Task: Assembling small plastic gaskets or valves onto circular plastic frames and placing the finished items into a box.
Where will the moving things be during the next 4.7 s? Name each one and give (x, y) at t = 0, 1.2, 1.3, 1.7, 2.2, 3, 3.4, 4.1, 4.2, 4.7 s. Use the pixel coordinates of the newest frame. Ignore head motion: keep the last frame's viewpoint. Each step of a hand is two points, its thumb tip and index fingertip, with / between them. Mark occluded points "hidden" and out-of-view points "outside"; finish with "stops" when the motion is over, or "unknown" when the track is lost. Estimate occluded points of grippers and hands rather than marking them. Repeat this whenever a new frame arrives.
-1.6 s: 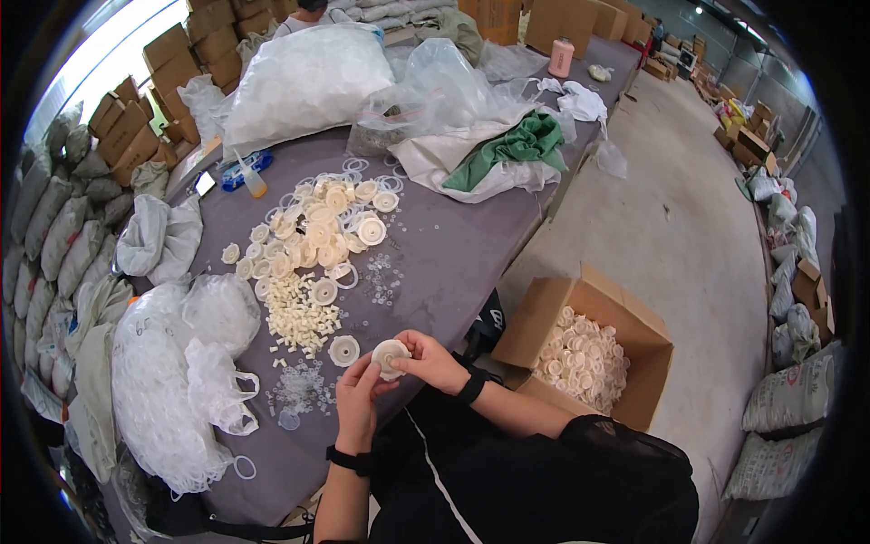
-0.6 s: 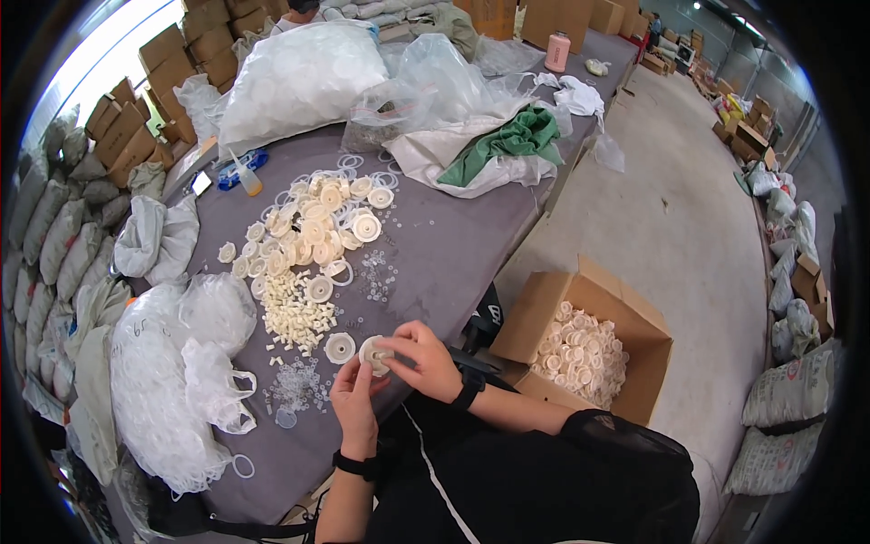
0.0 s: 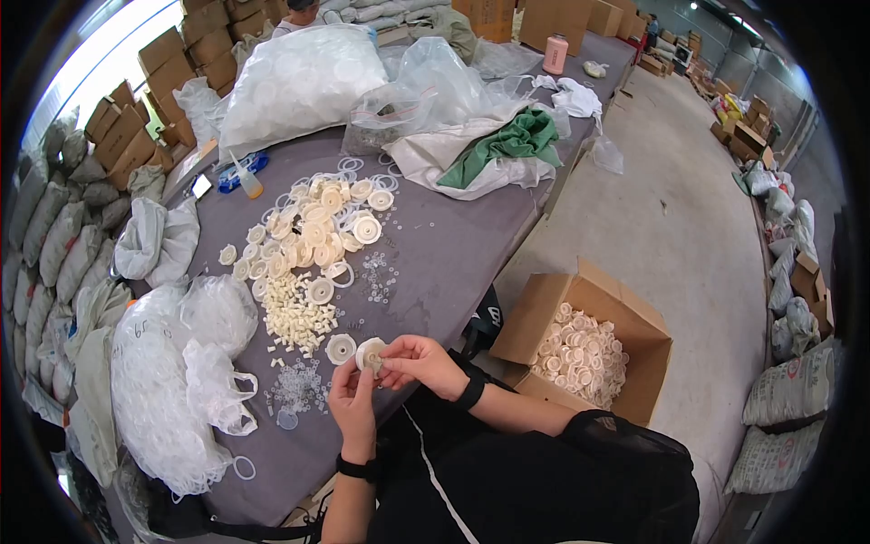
round cream plastic frame: (372, 356) (391, 364) (393, 356) (412, 335) (407, 351) (403, 403) (404, 405) (406, 417) (403, 414) (505, 326)
left hand: (368, 370)/(363, 356) (361, 363)/(367, 356) (355, 359)/(362, 354) (357, 320)/(354, 316) (365, 317)/(362, 313) (384, 403)/(392, 392) (389, 407)/(391, 392) (386, 425)/(393, 416) (388, 427)/(391, 414) (404, 407)/(402, 383)
right hand: (388, 361)/(381, 357) (393, 362)/(386, 353) (394, 357)/(387, 349) (417, 333)/(407, 331) (408, 351)/(406, 344) (411, 402)/(404, 390) (411, 405)/(406, 393) (413, 415)/(405, 404) (411, 415)/(407, 404) (510, 325)/(505, 327)

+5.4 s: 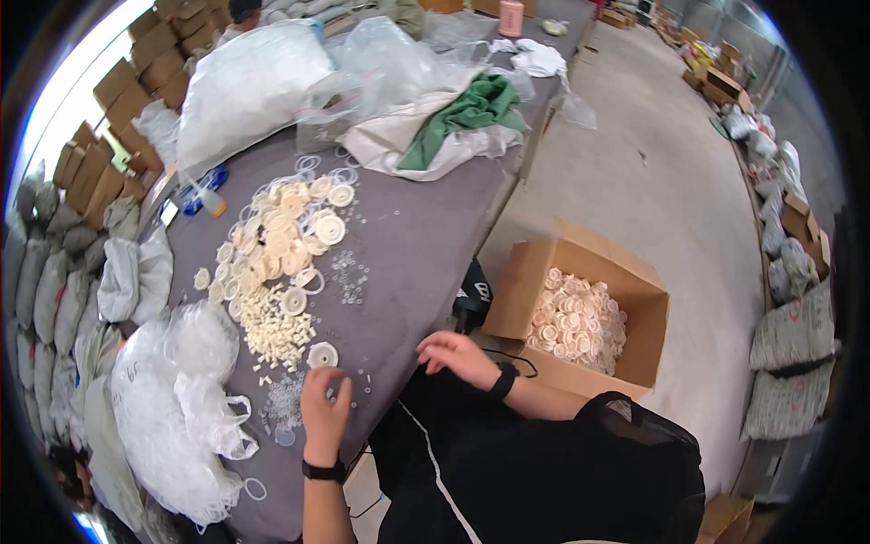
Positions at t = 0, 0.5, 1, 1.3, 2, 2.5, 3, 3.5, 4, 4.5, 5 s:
round cream plastic frame: (322, 358) (322, 358) (322, 358) (322, 358) (322, 358) (322, 358) (320, 362) (353, 362) (355, 364) (359, 370) (365, 373)
left hand: (348, 386)/(343, 378) (317, 350)/(312, 339) (304, 358)/(299, 352) (325, 360)/(317, 356) (359, 353)/(355, 344) (363, 374)/(351, 352) (341, 372)/(309, 347) (359, 381)/(340, 355) (349, 377)/(339, 362) (354, 384)/(343, 368) (354, 387)/(346, 374)
right hand: (428, 350)/(419, 351) (361, 343)/(356, 326) (369, 345)/(366, 340) (367, 352)/(359, 346) (381, 335)/(374, 338) (374, 361)/(366, 363) (374, 362)/(367, 360) (371, 365)/(363, 362) (369, 366)/(362, 364) (370, 371)/(364, 352) (374, 378)/(365, 357)

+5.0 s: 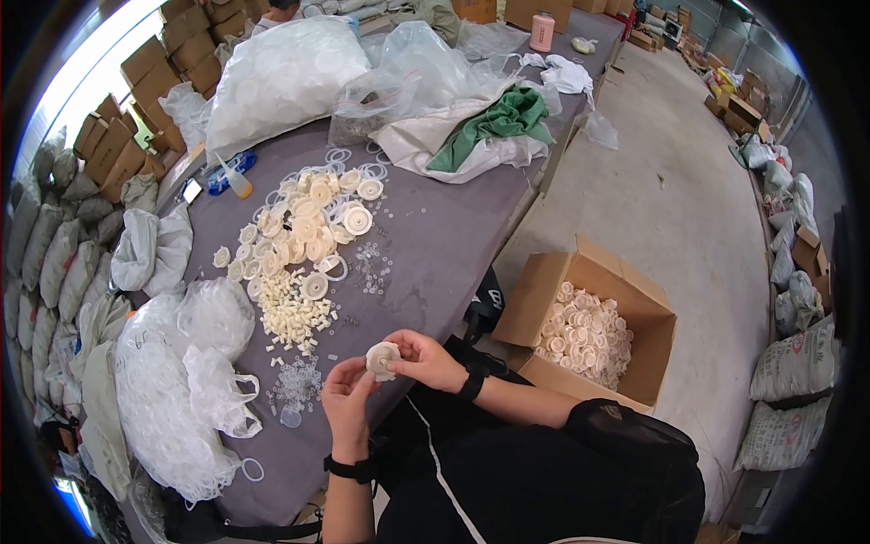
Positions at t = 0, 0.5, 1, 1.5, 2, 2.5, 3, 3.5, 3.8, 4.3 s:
round cream plastic frame: (383, 359) (384, 361) (376, 356) (379, 359) (388, 366) (398, 344) (397, 389) (398, 401) (399, 398) (406, 402)
left hand: (370, 373)/(362, 360) (370, 369)/(367, 358) (367, 366)/(362, 358) (371, 370)/(365, 360) (376, 379)/(370, 369) (371, 383)/(369, 379) (381, 379)/(377, 376) (383, 396)/(383, 392) (383, 398)/(385, 393) (390, 412)/(390, 399)
right hand: (390, 366)/(382, 346) (387, 364)/(380, 349) (385, 369)/(379, 358) (387, 366)/(384, 357) (392, 372)/(383, 355) (402, 343)/(390, 341) (405, 388)/(400, 377) (407, 400)/(399, 388) (409, 396)/(401, 387) (412, 401)/(405, 393)

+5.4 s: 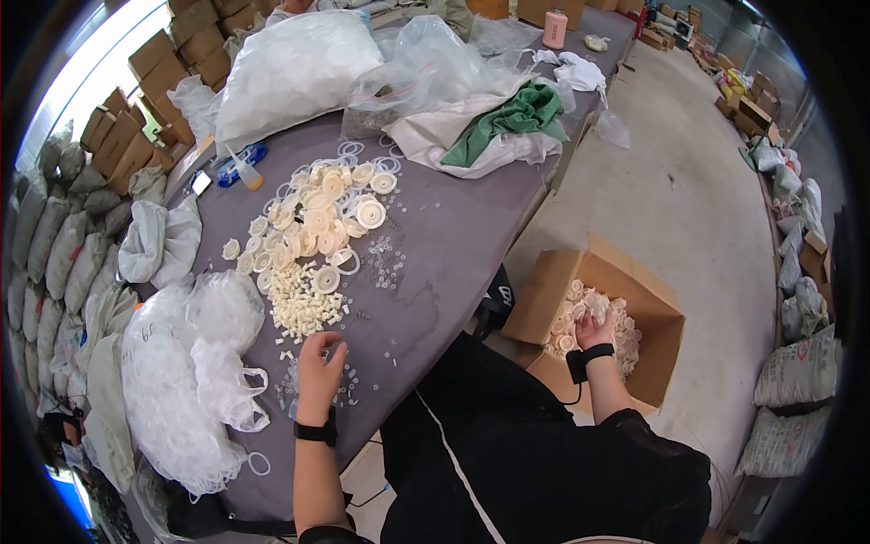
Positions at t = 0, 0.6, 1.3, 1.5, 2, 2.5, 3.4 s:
left hand: (342, 348)/(336, 339) (346, 331)/(348, 318) (380, 370)/(375, 363) (321, 367)/(316, 359) (343, 351)/(343, 342) (332, 370)/(329, 364) (306, 405)/(299, 403)
right hand: (605, 307)/(592, 308) (488, 294)/(476, 296) (390, 362)/(383, 362) (396, 356)/(390, 354) (398, 351)/(391, 352) stops

